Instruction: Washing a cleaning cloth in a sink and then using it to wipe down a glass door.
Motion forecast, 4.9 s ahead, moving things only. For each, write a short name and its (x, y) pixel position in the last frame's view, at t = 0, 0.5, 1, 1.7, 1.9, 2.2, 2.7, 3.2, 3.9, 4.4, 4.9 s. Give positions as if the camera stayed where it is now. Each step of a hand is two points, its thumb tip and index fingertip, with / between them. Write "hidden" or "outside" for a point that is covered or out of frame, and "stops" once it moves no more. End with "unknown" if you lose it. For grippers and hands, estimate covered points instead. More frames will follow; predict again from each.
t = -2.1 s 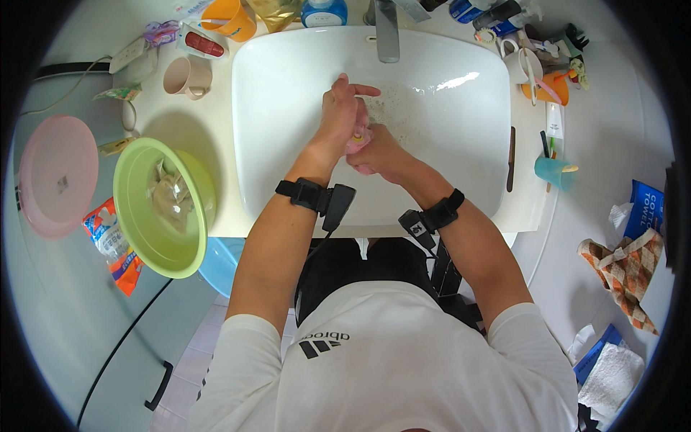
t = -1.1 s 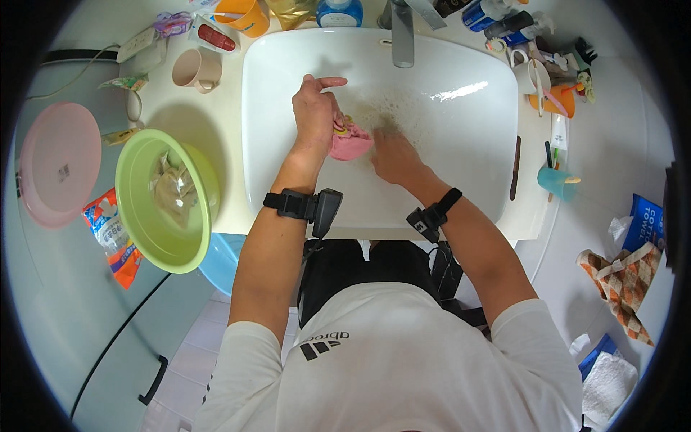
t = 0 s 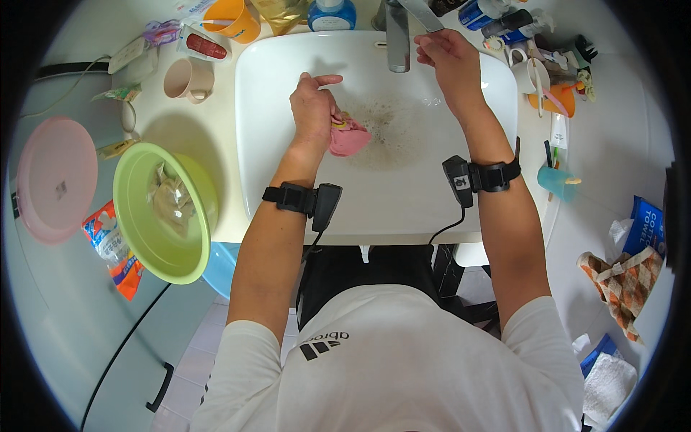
pink cleaning cloth: (347, 136) (359, 127) (348, 126) (377, 104) (387, 90) (377, 90) (379, 85) (374, 94) (378, 98) (353, 154) (410, 138)
left hand: (303, 75)/(342, 83) (311, 68)/(349, 74) (300, 70)/(340, 75) (330, 63)/(363, 64) (350, 61)/(366, 63) (344, 61)/(365, 64) (342, 61)/(367, 62) (328, 72)/(368, 65) (346, 70)/(367, 66) (322, 123)/(356, 129) (378, 103)/(409, 117)
right hand: (424, 40)/(424, 36) (427, 29)/(423, 22) (393, 127)/(392, 110) (395, 104)/(388, 97) (409, 82)/(401, 79) (391, 75)/(376, 72) (395, 77)/(382, 73) (387, 71)/(384, 73) (387, 81)/(379, 80) (349, 161)/(348, 153) (406, 144)/(410, 144)

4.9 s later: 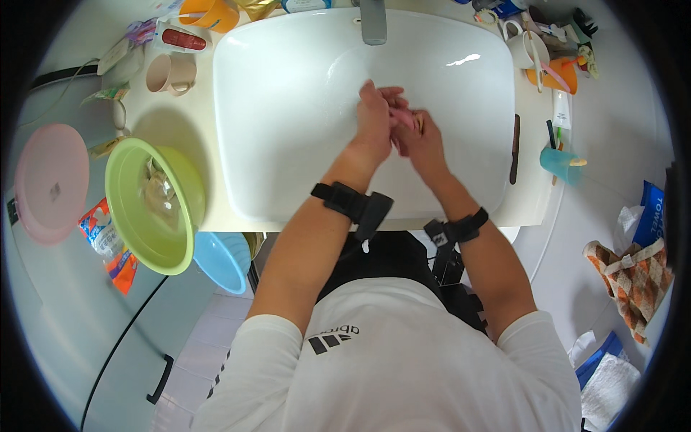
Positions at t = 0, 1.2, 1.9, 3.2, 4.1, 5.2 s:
pink cleaning cloth: (402, 118) (365, 71) (330, 154) (380, 55) (469, 162) (382, 153)
left hand: (366, 82)/(400, 95) (286, 53)/(330, 46) (278, 128)/(313, 115) (311, 45)/(348, 36) (326, 79)/(374, 80) (263, 89)/(309, 77)
right hand: (398, 123)/(403, 123) (367, 50)/(356, 49) (324, 151)/(337, 159) (389, 42)/(375, 43) (457, 156)/(462, 159) (381, 152)/(381, 148)

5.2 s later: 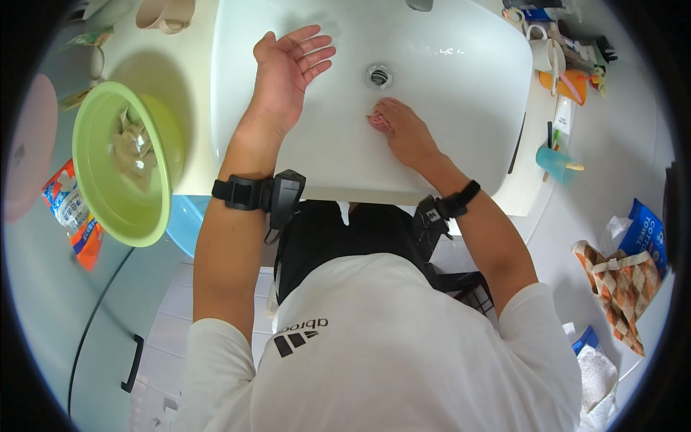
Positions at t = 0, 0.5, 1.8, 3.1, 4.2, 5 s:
pink cleaning cloth: (381, 120) (395, 92) (388, 112) (397, 79) (358, 58) (346, 63)
left hand: (266, 34)/(318, 28) (287, 39)/(334, 42) (301, 40)/(341, 47) outside (329, 34)/(368, 47) (310, 37)/(350, 43)
right hand: (380, 119)/(380, 115) (386, 91)/(389, 92) (386, 91)/(385, 85) (444, 67)/(439, 54) (358, 58)/(355, 70) (322, 77)/(328, 83)

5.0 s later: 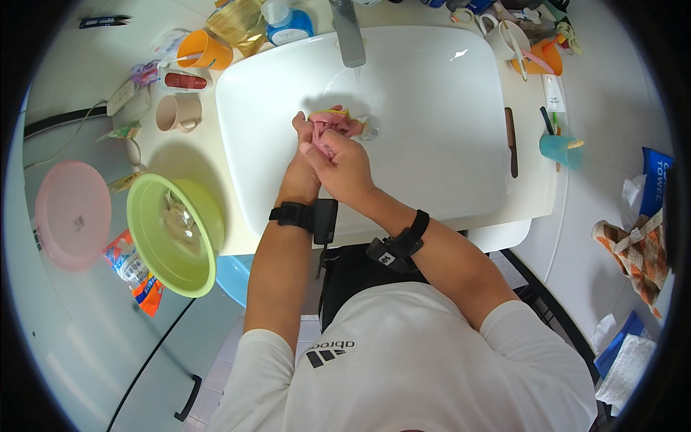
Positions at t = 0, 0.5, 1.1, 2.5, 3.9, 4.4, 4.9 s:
pink cleaning cloth: (334, 126) (342, 120) (347, 132) (350, 131) (357, 120) (334, 125) (345, 137)
left hand: (301, 111)/(337, 105) (291, 109)/(313, 105) (318, 118)/(342, 121) (317, 107)/(354, 103) (301, 121)/(321, 113) (302, 110)/(347, 105) (304, 120)/(333, 122)
right hand: (312, 147)/(320, 150) (375, 115)/(380, 115) (334, 139)/(336, 124) (344, 119)/(343, 127) (370, 107)/(378, 99) (325, 135)/(331, 140) (362, 108)/(372, 94)

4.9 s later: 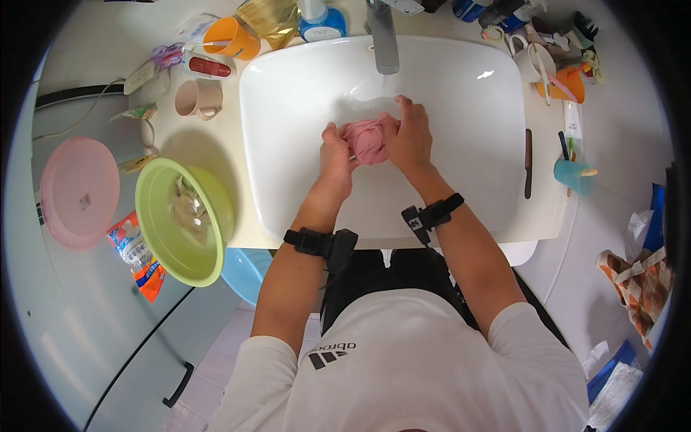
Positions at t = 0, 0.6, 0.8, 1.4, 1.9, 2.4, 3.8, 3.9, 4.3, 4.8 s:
pink cleaning cloth: (367, 141) (357, 148) (353, 143) (360, 140) (364, 154) (367, 143) (369, 154) (373, 156) (377, 177) (381, 172)
left hand: (328, 120)/(356, 125) (322, 123)/(359, 122) (317, 120)/(351, 118) (313, 129)/(359, 115) (335, 110)/(383, 120) (321, 107)/(362, 106) (334, 103)/(366, 119) (334, 106)/(368, 119) (333, 102)/(412, 129) (349, 104)/(383, 147)
right hand: (387, 115)/(399, 102) (389, 111)/(385, 103) (424, 54)/(414, 25) (380, 141)/(393, 119) (360, 176)/(361, 173) (373, 145)/(375, 146) (361, 158)/(374, 154) (363, 165)/(374, 159) (384, 177)/(366, 199) (363, 194)/(370, 187)

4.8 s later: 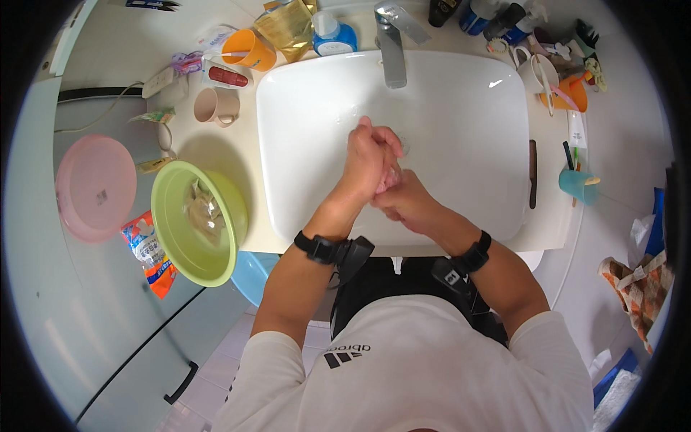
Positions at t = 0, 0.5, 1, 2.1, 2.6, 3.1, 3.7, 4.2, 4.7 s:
pink cleaning cloth: (389, 179) (385, 173) (365, 194) (365, 155) (357, 141) (379, 132) (492, 218) (492, 341) (502, 327)
left hand: (359, 114)/(391, 155) (353, 121)/(382, 139) (334, 103)/(410, 152) (331, 129)/(352, 132) (322, 106)/(358, 111) (352, 85)/(379, 119) (455, 181)/(466, 176) (524, 351)/(548, 328) (484, 334)/(515, 314)
right hand: (371, 200)/(379, 193) (372, 180)/(381, 175) (371, 204)/(350, 209) (376, 165)/(382, 157) (362, 170)/(382, 145) (402, 157)/(400, 157) (453, 272)/(469, 245) (525, 327)/(549, 293) (531, 338)/(528, 314)

